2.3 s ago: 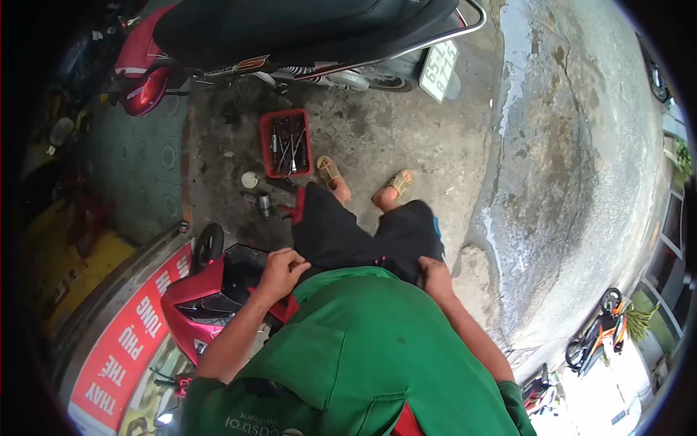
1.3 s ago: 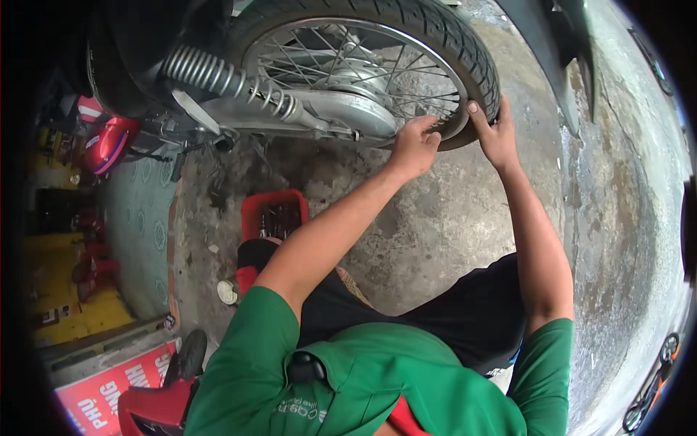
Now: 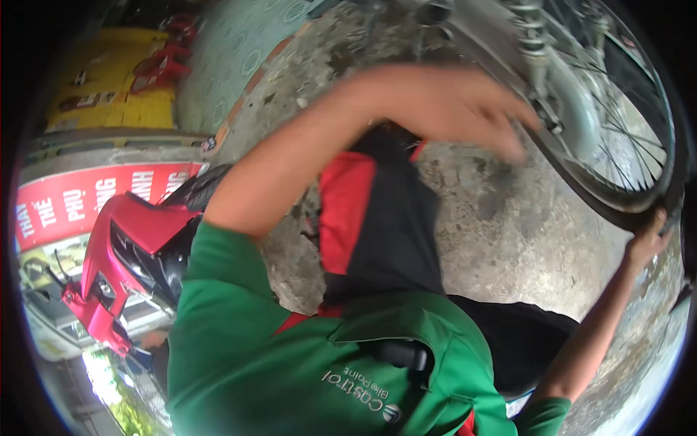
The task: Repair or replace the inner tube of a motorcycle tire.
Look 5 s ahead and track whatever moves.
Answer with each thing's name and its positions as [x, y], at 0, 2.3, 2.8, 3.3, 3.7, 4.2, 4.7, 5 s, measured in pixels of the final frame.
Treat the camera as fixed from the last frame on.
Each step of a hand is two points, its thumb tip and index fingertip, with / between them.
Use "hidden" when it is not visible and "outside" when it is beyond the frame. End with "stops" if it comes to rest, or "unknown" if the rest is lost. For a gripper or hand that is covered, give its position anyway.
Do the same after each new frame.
spoked motorcycle rear wheel with tire: [594, 114] hidden hidden hidden [609, 100] [598, 93] [592, 90] [596, 96]
red plastic tool basket: hidden [371, 139] [385, 127] stops
small metal valve tool: hidden hidden hidden hidden [373, 102] [626, 144] [616, 150] [609, 153]
left hand: [512, 151]/[529, 126] [361, 141]/[359, 128] [389, 179]/[388, 163] [377, 131]/[376, 131] [379, 100]/[381, 94] [634, 158]/[628, 143] [623, 153]/[623, 145] [618, 160]/[618, 150]

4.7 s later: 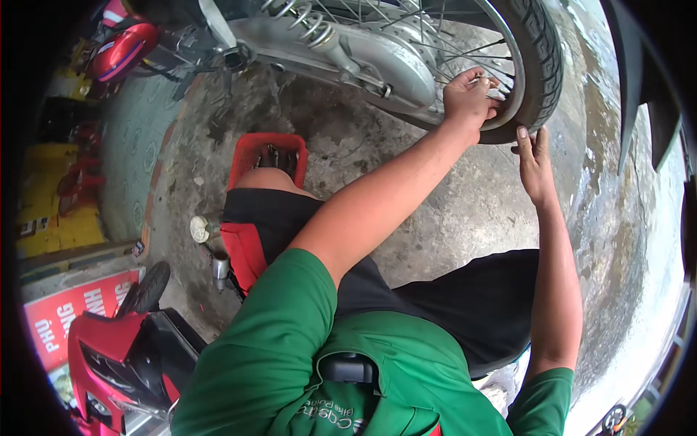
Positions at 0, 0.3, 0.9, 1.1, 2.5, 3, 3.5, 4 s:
spoked motorcycle rear wheel with tire: [430, 41] [436, 44] [439, 46] [440, 50] [426, 45] [414, 36] stops
left hand: [486, 77]/[484, 71] [485, 87]/[483, 79] [490, 91]/[484, 82] [491, 93]/[487, 84] [483, 88]/[473, 74] [481, 84]/[470, 72] [484, 85]/[473, 72] [481, 84]/[469, 67]
right hand: [520, 129]/[530, 115] [527, 143]/[542, 128] [540, 123]/[549, 106] [538, 121]/[541, 105] [529, 112]/[530, 100] stops

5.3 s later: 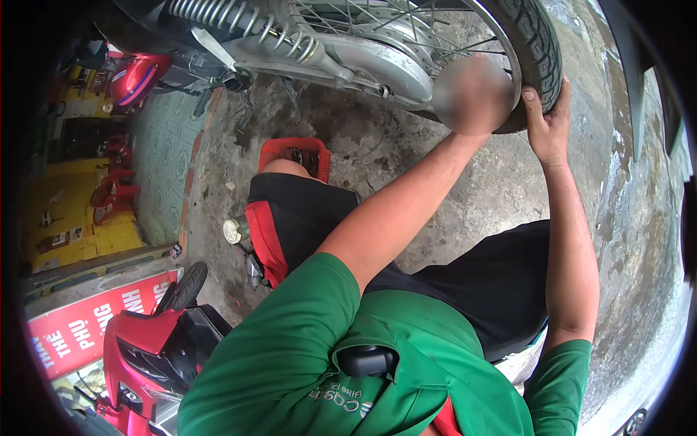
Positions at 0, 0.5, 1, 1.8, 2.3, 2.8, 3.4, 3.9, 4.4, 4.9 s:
spoked motorcycle rear wheel with tire: [423, 38] [434, 43] [431, 36] [427, 38] [424, 39] [434, 41] [439, 47] [447, 46] [402, 30] [405, 19]
small metal valve tool: hidden hidden [486, 74] [484, 78] [482, 74] [475, 126] [385, 152] [361, 157] stops
left hand: [494, 75]/[480, 52] [496, 72]/[483, 50] [498, 75]/[490, 54] [496, 79]/[481, 60] [497, 80]/[487, 62] [472, 133]/[469, 115] [390, 157]/[384, 146] [367, 160]/[351, 151] [518, 100]/[499, 55] [484, 41]/[465, 26]
right hand: [525, 86]/[549, 68] [530, 87]/[548, 72] [532, 86]/[551, 70] [524, 90]/[549, 70] [524, 89]/[547, 70] [527, 93]/[545, 76] [529, 81]/[545, 70] [545, 81]/[556, 72] [526, 65]/[549, 55] [509, 47]/[544, 34]

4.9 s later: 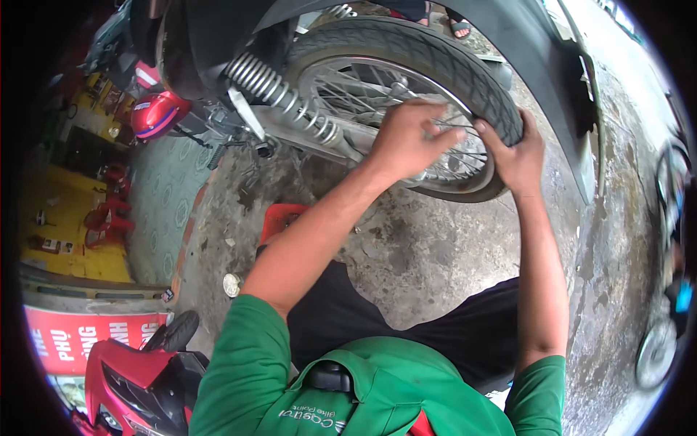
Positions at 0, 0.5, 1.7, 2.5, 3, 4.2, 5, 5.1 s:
spoked motorcycle rear wheel with tire: [403, 109] [403, 114] [404, 122] [409, 112] [398, 116] [398, 118] [415, 122] [406, 116]
left hand: [462, 130]/[449, 117] [415, 78]/[395, 20] [446, 102]/[452, 44] [414, 81]/[420, 22] [449, 109]/[462, 46] [492, 144]/[507, 100] [473, 105]/[458, 63] [474, 106]/[460, 70]
right hand: [482, 130]/[511, 111] [489, 132]/[518, 119] [471, 127]/[504, 104] [469, 129]/[504, 96] [482, 151]/[506, 130] [504, 150]/[528, 126] [491, 139]/[517, 127] [489, 140]/[514, 127]

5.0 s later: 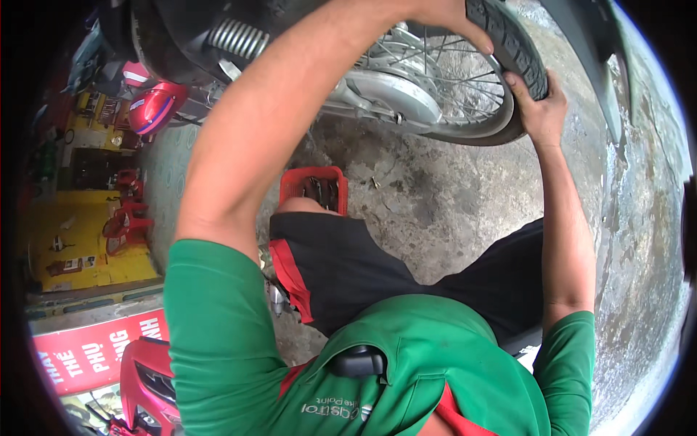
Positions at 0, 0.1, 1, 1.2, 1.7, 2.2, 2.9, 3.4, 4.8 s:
spoked motorcycle rear wheel with tire: [419, 63] [408, 58] [406, 59] [411, 59] [414, 61] [400, 60] [435, 70] [426, 76] [405, 58]
left hand: [480, 39]/outside [481, 40]/[459, 5] [492, 75]/[461, 51] [488, 66]/[449, 42] [504, 71]/[488, 55] [480, 55]/[463, 43] [294, 252]/[294, 257] [331, 237]/[324, 239] [317, 200]/[319, 193]
right hand: [504, 76]/[529, 65] [502, 77]/[527, 64] [497, 74]/[518, 60] [500, 72]/[528, 64] [545, 82]/[525, 87] [533, 71]/[524, 67] [550, 95]/[553, 85] [574, 58]/[584, 60] [529, 65]/[533, 54]

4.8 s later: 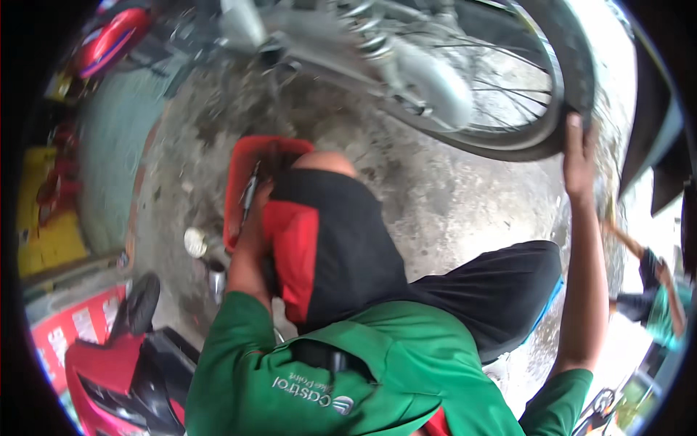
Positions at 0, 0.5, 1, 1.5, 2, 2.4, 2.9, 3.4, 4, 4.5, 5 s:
spoked motorcycle rear wheel with tire: [479, 60] [480, 69] [480, 69] [480, 69] [480, 69] [480, 69] [480, 69] [480, 69] [476, 60] [477, 58] [467, 51]
tire lever with black handle: hidden hidden [255, 154] [266, 134] [420, 183] [443, 198] [441, 206] [449, 196] [567, 213] [579, 212] [587, 202]
tire lever with red-tipped handle: hidden hidden [251, 148] [254, 127] [430, 195] [446, 208] [437, 211] [455, 232] stops
plain steel tire lever: hidden hidden hidden [272, 140] [429, 204] [436, 214] [410, 210] [454, 261] stops
left hand: [275, 174]/[277, 165] [291, 156]/[292, 148] [265, 156]/[263, 152] [261, 155]/[247, 167] [397, 199]/[389, 183] [406, 207]/[408, 196] [393, 198]/[402, 178] [523, 161]/[516, 120] [545, 136]/[542, 97] [556, 150]/[558, 118] [562, 150]/[548, 118]
right hand: [572, 115]/[571, 103] [577, 163]/[564, 155] [563, 161]/[547, 162] [488, 189]/[491, 191] [431, 205]/[439, 163] [459, 222]/[464, 213] [454, 221]/[456, 215] [468, 217]/[470, 213] [568, 275]/[570, 264] [582, 286]/[585, 263] [604, 266]/[598, 249]

